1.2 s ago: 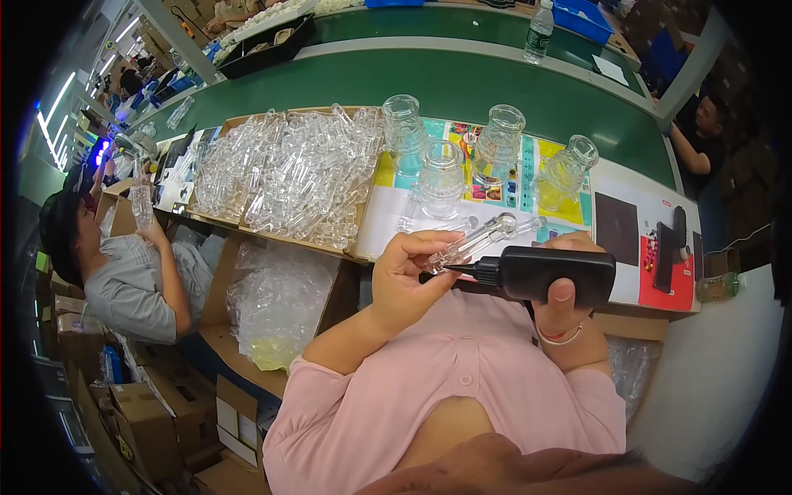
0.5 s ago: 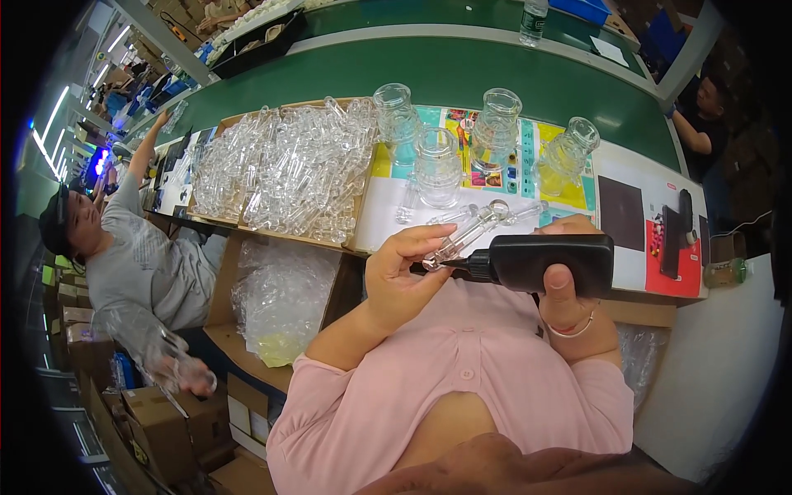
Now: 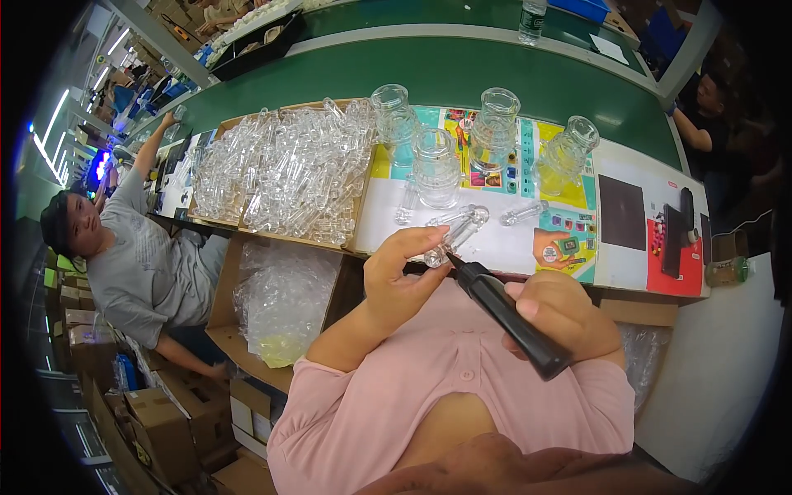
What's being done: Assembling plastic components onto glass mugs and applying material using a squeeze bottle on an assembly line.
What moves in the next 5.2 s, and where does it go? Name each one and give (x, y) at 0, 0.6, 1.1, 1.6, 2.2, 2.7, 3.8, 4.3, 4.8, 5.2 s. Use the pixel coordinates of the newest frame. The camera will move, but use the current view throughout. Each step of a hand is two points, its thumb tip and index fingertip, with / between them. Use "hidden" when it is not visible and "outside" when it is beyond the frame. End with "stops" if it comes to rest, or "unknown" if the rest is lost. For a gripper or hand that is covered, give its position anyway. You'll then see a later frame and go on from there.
black squeeze bottle: (514, 322) (536, 310) (513, 335) (520, 329) (567, 208) (616, 234) (638, 200) stops
clear plastic handle: (457, 235) (447, 262) (464, 262) (454, 247) (470, 258) (487, 284) (471, 259) (481, 250) (512, 223) (516, 217)
left hand: (440, 262)/(437, 237) (451, 284)/(450, 243) (449, 278)/(440, 241) (442, 270)/(433, 241) (459, 272)/(450, 236) (470, 274)/(466, 248) (471, 244)/(477, 242) (479, 236)/(483, 238) (444, 209)/(412, 174) (457, 221)/(431, 163)
right hand: (500, 329)/(523, 300) (520, 336)/(550, 297) (517, 333)/(526, 330) (517, 331)/(532, 320) (599, 200)/(579, 174) (637, 228)/(630, 199) (633, 196)/(649, 195) (658, 241)/(678, 228) (520, 219)/(531, 193) (526, 211)/(533, 183)

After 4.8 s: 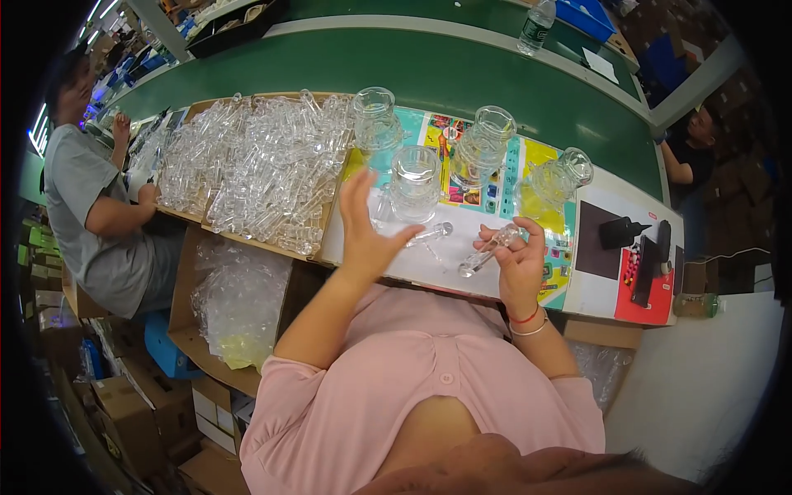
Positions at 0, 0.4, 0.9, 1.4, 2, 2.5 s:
clear plastic handle: (489, 250) (495, 245) (489, 277) (494, 284) (530, 272) (500, 268)
clear glass mug: (413, 184) (426, 195) (442, 239) (431, 242) (355, 217) (442, 238)
left hand: (418, 226)/(387, 188) (432, 244)/(409, 178) (439, 311)/(428, 227) (431, 315)/(422, 228) (381, 265)/(362, 205) (408, 274)/(417, 220)
right hand: (498, 248)/(512, 219) (506, 241)/(516, 211) (493, 283)/(510, 244) (497, 287)/(512, 251) (550, 267)/(548, 229) (530, 261)/(519, 217)

